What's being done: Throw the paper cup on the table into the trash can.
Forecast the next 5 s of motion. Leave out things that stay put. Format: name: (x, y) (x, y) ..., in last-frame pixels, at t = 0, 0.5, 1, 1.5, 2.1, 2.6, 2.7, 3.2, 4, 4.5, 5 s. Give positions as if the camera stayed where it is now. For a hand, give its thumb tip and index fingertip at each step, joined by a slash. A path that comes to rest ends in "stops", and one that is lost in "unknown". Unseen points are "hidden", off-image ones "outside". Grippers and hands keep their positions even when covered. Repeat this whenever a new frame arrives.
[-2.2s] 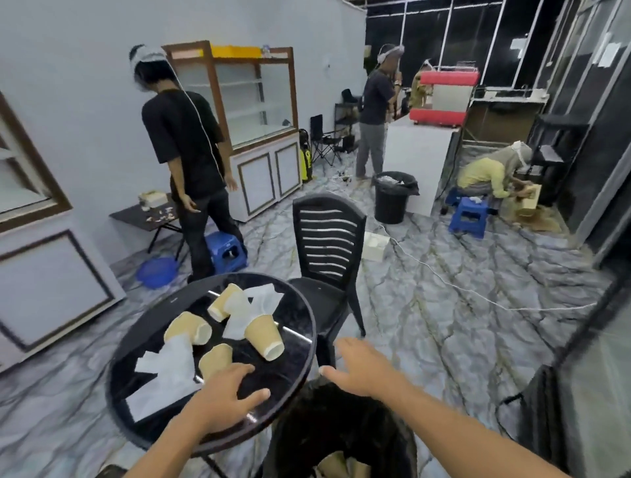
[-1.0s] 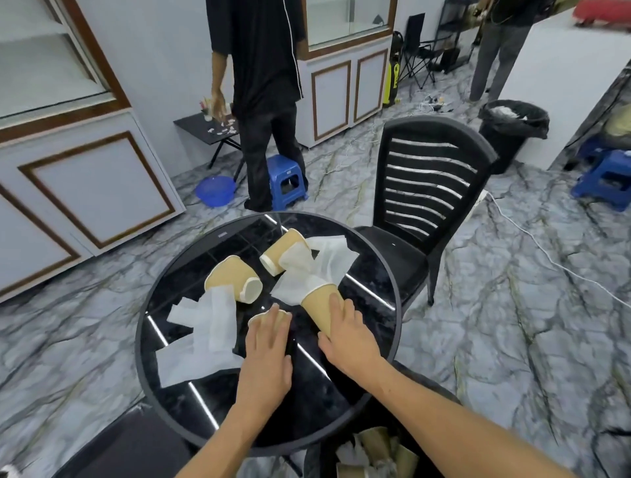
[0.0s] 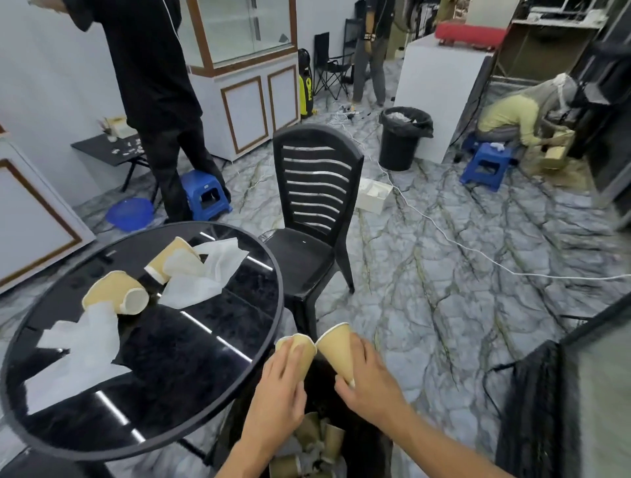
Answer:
brown paper cup: (299, 357) (295, 415) (292, 477) stops
brown paper cup: (338, 351) (328, 415) (333, 474) stops
brown paper cup: (116, 294) (116, 294) (116, 294) (116, 294) (116, 294) (116, 294) (116, 294) (116, 294) (129, 293) (134, 286) (133, 273)
brown paper cup: (171, 260) (171, 260) (171, 260) (171, 260) (171, 260) (171, 260) (171, 260) (171, 260) (161, 261) (168, 257) (163, 246)
left hand: (299, 389)/(305, 341) (303, 433)/(296, 400) (293, 446)/(291, 419) (296, 439)/(286, 410) (299, 397)/(287, 363) (262, 342)/(247, 309) (258, 338)/(243, 306) (214, 333)/(203, 306) (146, 294)/(131, 269) (147, 285)/(136, 267) (146, 271)/(133, 252)
right hand: (336, 376)/(352, 333) (330, 441)/(343, 399) (315, 452)/(323, 429) (318, 435)/(326, 412) (320, 388)/(329, 358) (286, 328)/(298, 303) (282, 323)/(296, 302) (243, 320)/(260, 301) (151, 279)/(163, 252) (158, 273)/(170, 247) (151, 259)/(170, 231)

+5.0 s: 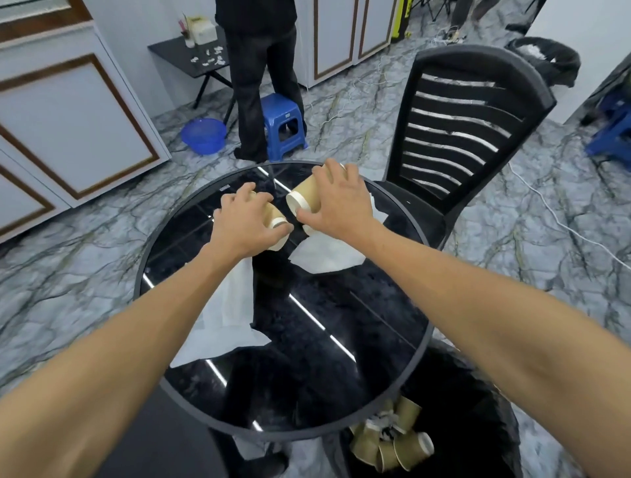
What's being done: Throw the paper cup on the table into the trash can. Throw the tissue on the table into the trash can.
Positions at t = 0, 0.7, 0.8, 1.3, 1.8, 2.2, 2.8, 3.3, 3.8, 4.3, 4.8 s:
brown paper cup: (272, 225) (404, 321) (431, 340) (473, 415) (424, 440) outside outside outside hidden hidden hidden
brown paper cup: (309, 195) (459, 307) (488, 335) (524, 419) (473, 446) (445, 475) hidden hidden hidden hidden hidden
white tissue: (223, 313) (223, 313) (223, 313) (223, 313) (223, 313) (223, 313) (223, 313) (223, 313) (223, 313) (220, 301) (241, 268)
stained white tissue: (333, 243) (333, 243) (333, 243) (333, 243) (333, 243) (333, 243) (333, 243) (333, 243) (333, 243) (332, 234) (316, 225)
left hand: (292, 226)/(271, 197) (435, 335)/(404, 286) (462, 357)/(432, 304) (514, 449)/(478, 386) (455, 463)/(430, 410) (439, 448)/(418, 404) (460, 445)/(439, 398) (497, 437)/(464, 375) (304, 354)/(279, 310) (258, 320)/(235, 276) (274, 278)/(259, 244)
right hand: (299, 211)/(319, 177) (450, 326)/(470, 289) (478, 353)/(493, 313) (516, 438)/(530, 398) (470, 461)/(475, 415) (451, 450)/(461, 413) (473, 444)/(486, 403) (528, 435)/(536, 378) (401, 320)/(417, 274) (327, 255)/(354, 207) (304, 237)/(323, 206)

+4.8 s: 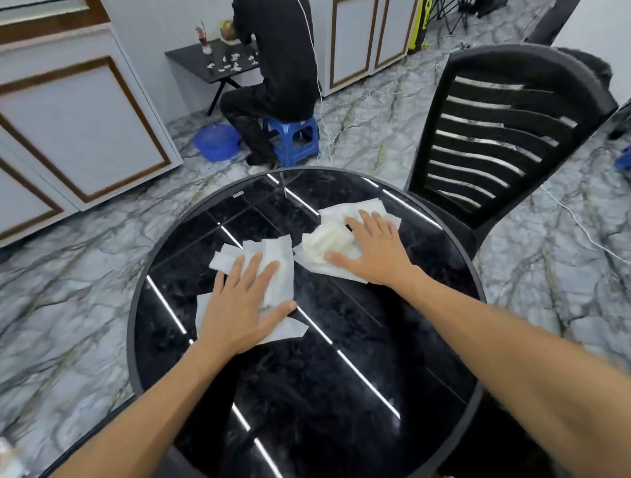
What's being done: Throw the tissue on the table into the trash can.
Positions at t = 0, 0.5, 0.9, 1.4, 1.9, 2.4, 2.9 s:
white tissue: (254, 289) (269, 299) (282, 319) (353, 359) (477, 404) outside outside
stained white tissue: (340, 239) (348, 257) (372, 290) (444, 335) (556, 410) outside outside
left hand: (293, 302)/(276, 260) (303, 310)/(285, 288) (304, 334)/(309, 315) (370, 373)/(384, 352) (488, 427)/(490, 383) outside/(527, 457) outside
right hand: (328, 254)/(348, 218) (354, 273)/(356, 256) (382, 301)/(373, 285) (456, 351)/(453, 335) (568, 426)/(561, 395) outside outside

